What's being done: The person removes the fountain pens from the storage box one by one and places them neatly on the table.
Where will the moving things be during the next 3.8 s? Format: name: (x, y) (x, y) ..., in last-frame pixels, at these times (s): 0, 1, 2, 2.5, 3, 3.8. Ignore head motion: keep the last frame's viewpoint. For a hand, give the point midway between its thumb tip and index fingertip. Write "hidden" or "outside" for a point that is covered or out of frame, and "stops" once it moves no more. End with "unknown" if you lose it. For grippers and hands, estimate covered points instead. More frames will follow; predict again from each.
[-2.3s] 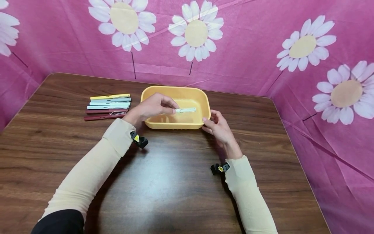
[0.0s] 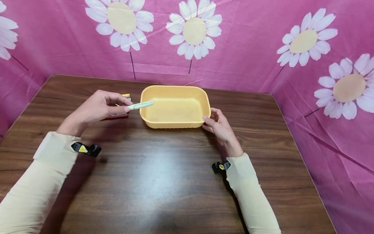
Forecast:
pale green fountain pen: (138, 106) (120, 111) (115, 119) stops
left hand: (133, 107) (114, 112) (110, 120) (108, 121) (109, 119) (112, 114)
right hand: (210, 113) (209, 113) (209, 113) (210, 113) (210, 113) (220, 111)

